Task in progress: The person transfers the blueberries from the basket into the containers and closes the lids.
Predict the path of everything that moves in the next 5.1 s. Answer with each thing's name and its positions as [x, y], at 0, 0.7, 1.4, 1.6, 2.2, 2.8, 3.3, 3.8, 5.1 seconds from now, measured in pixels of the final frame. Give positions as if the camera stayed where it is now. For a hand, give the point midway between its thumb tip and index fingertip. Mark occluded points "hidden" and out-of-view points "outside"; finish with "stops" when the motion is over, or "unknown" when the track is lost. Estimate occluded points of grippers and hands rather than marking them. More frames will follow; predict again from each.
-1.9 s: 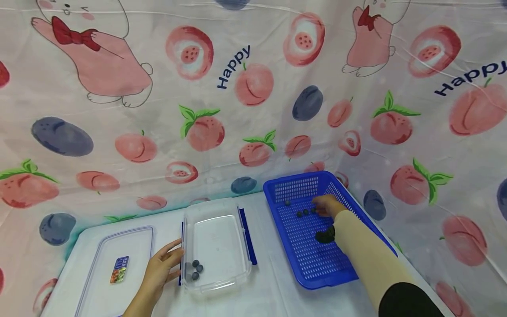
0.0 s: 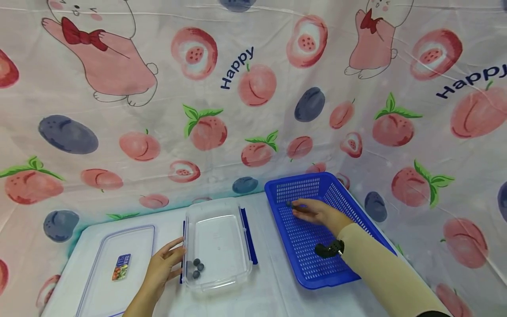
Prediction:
blueberry: [293, 206] [284, 212] [273, 215] [267, 214] [250, 221] [236, 231] [233, 232] [226, 233] [206, 243]
right hand: [294, 203] [286, 208] [277, 212] [271, 212] [253, 219] [238, 229] [234, 229] [228, 230] [209, 240]

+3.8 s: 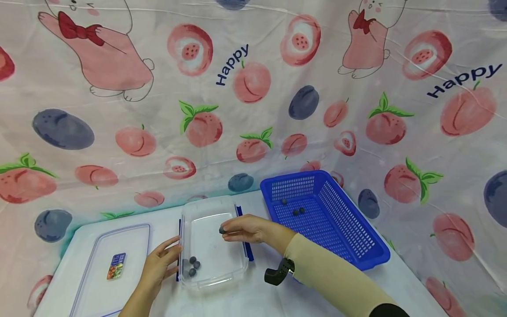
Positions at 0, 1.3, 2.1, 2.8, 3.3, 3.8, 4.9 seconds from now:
blueberry: [222, 230] [201, 239] [201, 246] [199, 250] [192, 241] stops
right hand: [224, 228] [205, 238] [204, 246] [202, 252] [201, 251] [230, 198] [304, 203]

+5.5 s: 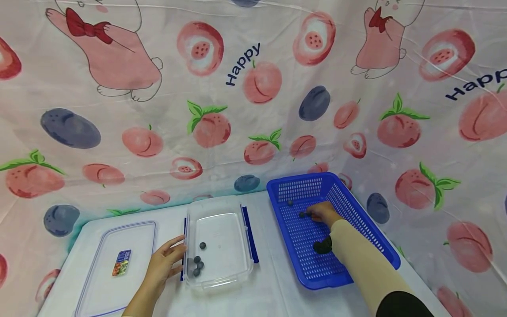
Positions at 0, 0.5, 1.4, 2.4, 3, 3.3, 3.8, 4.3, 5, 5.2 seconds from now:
blueberry: [308, 212] [308, 213] [302, 212] [289, 219] [275, 229] [265, 232] [245, 233] [230, 236] [218, 240] [215, 241]
right hand: [312, 211] [310, 210] [303, 208] [291, 215] [274, 225] [264, 230] [245, 230] [230, 235] [218, 239] [216, 241]

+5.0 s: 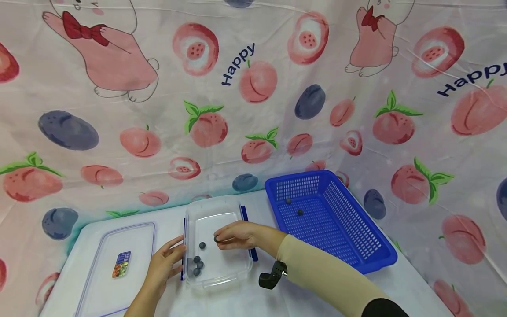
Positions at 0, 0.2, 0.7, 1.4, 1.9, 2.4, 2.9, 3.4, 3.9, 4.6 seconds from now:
blueberry: [216, 239] [214, 240] [211, 247] [211, 253] [203, 260] stops
right hand: [216, 238] [215, 239] [210, 245] [211, 252] [211, 252] [217, 216] [281, 184] [296, 199] stops

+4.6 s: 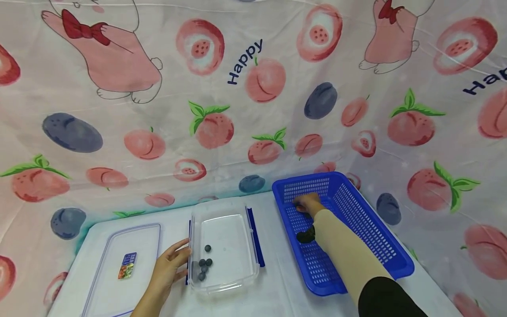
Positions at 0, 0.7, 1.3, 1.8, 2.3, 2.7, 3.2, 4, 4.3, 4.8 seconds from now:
blueberry: [296, 203] [296, 201] [295, 200] [294, 203] [285, 211] [274, 213] [260, 220] [243, 233] [234, 236] [226, 242]
right hand: [301, 200] [298, 199] [295, 198] [294, 200] [285, 207] [276, 211] [262, 219] [244, 231] [236, 235] [228, 241]

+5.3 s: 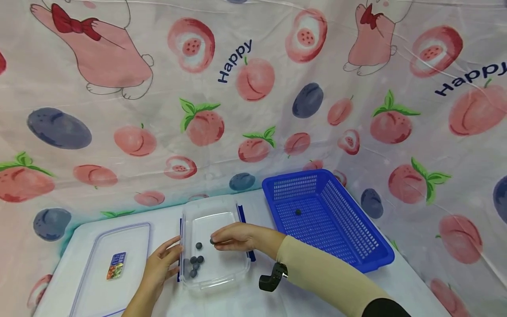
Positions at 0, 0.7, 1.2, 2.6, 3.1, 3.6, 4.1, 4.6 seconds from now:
blueberry: [212, 241] [207, 247] [207, 249] [207, 254] stops
right hand: [213, 239] [207, 244] [206, 248] [234, 197] [292, 185] [302, 205] [298, 207] [293, 208]

